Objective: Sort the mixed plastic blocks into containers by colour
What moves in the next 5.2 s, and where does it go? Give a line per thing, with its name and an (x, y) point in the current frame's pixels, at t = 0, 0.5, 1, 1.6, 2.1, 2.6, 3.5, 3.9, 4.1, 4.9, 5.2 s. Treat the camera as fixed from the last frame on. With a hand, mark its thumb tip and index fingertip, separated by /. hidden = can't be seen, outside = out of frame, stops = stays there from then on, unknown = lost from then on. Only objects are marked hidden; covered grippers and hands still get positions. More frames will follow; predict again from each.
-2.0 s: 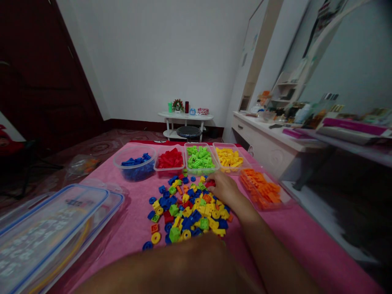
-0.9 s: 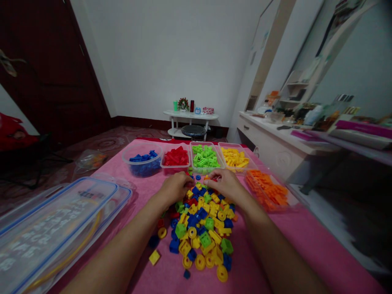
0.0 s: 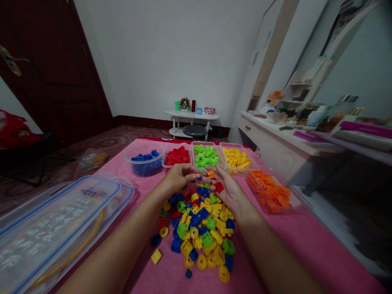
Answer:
small orange block: (211, 174) (210, 174) (208, 175) (219, 178) hidden hidden hidden hidden hidden hidden hidden
small orange block: hidden hidden (194, 182) (208, 174) hidden hidden hidden hidden hidden hidden hidden
small orange block: hidden hidden hidden hidden hidden hidden hidden (198, 177) (197, 177) (219, 175) hidden
left hand: (200, 178)/(199, 177) (202, 175)/(199, 177) (196, 184)/(197, 185) (209, 172)/(203, 168) (204, 175)/(200, 176) (198, 188)/(196, 192) (187, 192)/(191, 190) (199, 182)/(199, 175) (199, 181)/(198, 175) (197, 189)/(201, 189) (197, 179)/(200, 180)
right hand: (213, 164)/(208, 168) (203, 171)/(202, 173) (208, 172)/(207, 171) (209, 176)/(206, 170) (270, 178)/(268, 175) (258, 178)/(256, 180) (207, 194)/(201, 191) (204, 181)/(200, 175) (204, 181)/(201, 176) (209, 174)/(212, 176) (212, 180)/(211, 179)

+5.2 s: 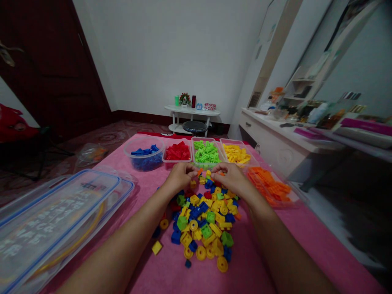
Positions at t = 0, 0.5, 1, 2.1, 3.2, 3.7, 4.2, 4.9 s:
small yellow block: hidden hidden hidden hidden (207, 175) (244, 158) hidden hidden
left hand: (197, 174)/(200, 175) (206, 170)/(203, 175) (188, 171)/(190, 170) (194, 180)/(197, 176) (208, 172)/(209, 176) (202, 174)/(200, 177) (200, 185)/(201, 183) (203, 186)/(203, 187)
right hand: (212, 175)/(211, 174) (234, 157)/(230, 156) (258, 167)/(260, 169) (225, 179)/(218, 174) (212, 172)/(208, 165) (245, 162)/(241, 154) (231, 177)/(222, 172) (225, 206)/(216, 202)

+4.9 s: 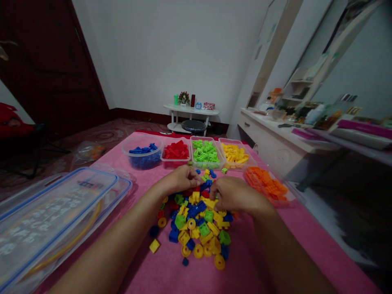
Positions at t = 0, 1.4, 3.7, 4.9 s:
left hand: (202, 185)/(202, 186) (196, 179)/(199, 179) unknown
right hand: (222, 205)/(214, 201) (231, 143)/(234, 138) (213, 161)/(210, 160) (198, 189)/(190, 186)

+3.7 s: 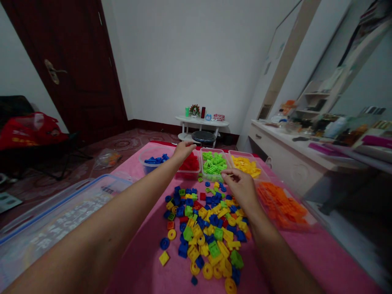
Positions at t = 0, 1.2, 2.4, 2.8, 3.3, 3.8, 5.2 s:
blue block: hidden hidden (194, 185) (186, 164) (183, 153) hidden hidden
red block: (203, 196) (204, 200) (211, 181) (220, 179) (220, 179) (220, 179) (239, 174)
right hand: (223, 174)/(220, 174) (208, 202)/(200, 199) (217, 186)/(209, 175) (223, 183)/(216, 174) (223, 183)/(216, 174) (223, 183)/(218, 171) (242, 178)/(236, 166)

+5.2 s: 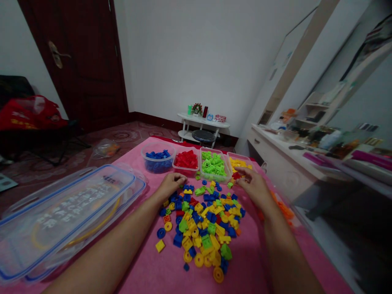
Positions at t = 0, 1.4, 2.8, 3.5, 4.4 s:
red block: (236, 176) (180, 159) hidden hidden hidden
left hand: (187, 179)/(188, 181) (182, 173)/(182, 175) stops
right hand: (238, 179)/(234, 168) (184, 161)/(180, 159) (201, 193)/(198, 187) (199, 178)/(199, 178) (213, 160)/(215, 162)

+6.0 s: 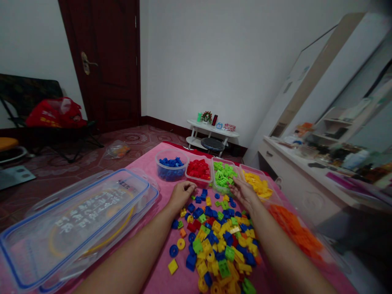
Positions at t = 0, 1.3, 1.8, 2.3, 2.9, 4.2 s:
yellow studded block: (208, 201) (208, 201) (208, 201) (210, 199) (228, 191) hidden
right hand: (231, 177)/(234, 179) (229, 197)/(225, 194) (227, 202)/(226, 198) (211, 200)/(206, 194) (230, 192)/(224, 186) (206, 198)/(200, 189)

